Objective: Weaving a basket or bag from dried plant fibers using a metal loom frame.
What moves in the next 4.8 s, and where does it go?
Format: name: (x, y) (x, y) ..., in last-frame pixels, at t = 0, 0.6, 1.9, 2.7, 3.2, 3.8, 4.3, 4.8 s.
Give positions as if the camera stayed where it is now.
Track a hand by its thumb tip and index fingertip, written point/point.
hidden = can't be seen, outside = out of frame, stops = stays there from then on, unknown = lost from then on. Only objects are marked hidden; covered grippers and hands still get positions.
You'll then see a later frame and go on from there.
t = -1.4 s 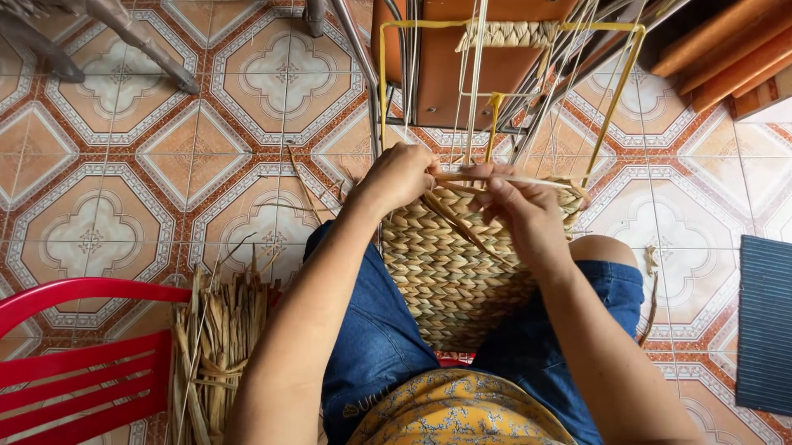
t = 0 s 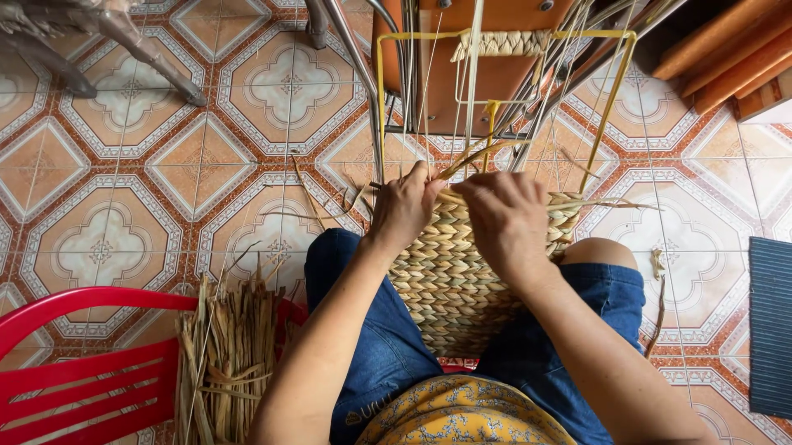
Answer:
long dried fiber strand: hidden hidden hidden hidden (215, 341) (223, 382) (296, 295) (457, 234)
left hand: (437, 180)/(431, 185) (448, 178)/(449, 179) (382, 191)/(388, 188) (231, 348)/(223, 347) (219, 351)/(214, 349) (234, 337)/(228, 337) (310, 227)/(320, 216) (431, 214)/(433, 207)
right hand: (472, 189)/(464, 180) (483, 194)/(470, 190) (483, 192)/(497, 192) (484, 192)/(497, 191) (486, 194)/(500, 193) (485, 195)/(500, 193) (498, 192)/(505, 184) (551, 190)/(551, 187)

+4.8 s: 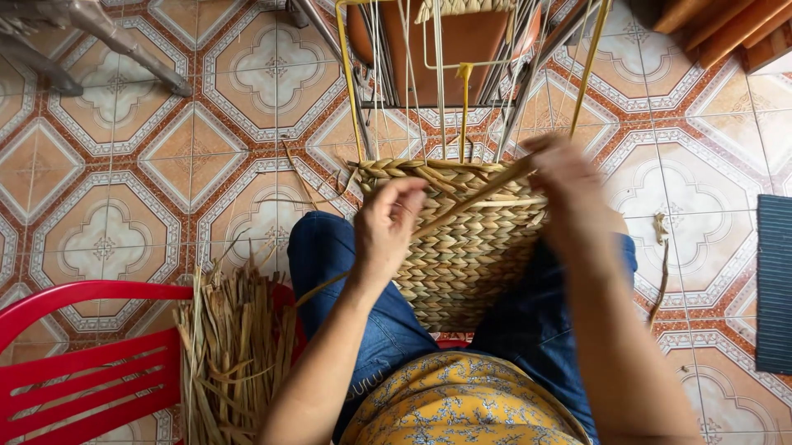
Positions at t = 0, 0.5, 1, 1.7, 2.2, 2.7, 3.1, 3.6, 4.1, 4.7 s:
long dried fiber strand: (448, 214) (507, 215) (569, 217) (568, 210) (570, 227) (536, 246) (535, 243) (559, 245) (577, 147) (561, 73)
left hand: (421, 195)/(423, 187) (436, 155)/(429, 152) (425, 181)/(421, 178) (437, 156)/(441, 154) (439, 159)/(434, 155) (447, 159)/(452, 161) (454, 146)/(456, 148) (458, 147)/(451, 144) (468, 157)/(463, 163) (456, 149)/(448, 160)
right hand: (544, 164)/(544, 161) (576, 151)/(576, 137) (441, 163)/(443, 150) (457, 185)/(461, 178) (458, 155)/(460, 150) (504, 146)/(489, 146) (494, 169)/(502, 163) (467, 202)/(483, 188) (493, 152)/(493, 147) (458, 137)/(474, 132)

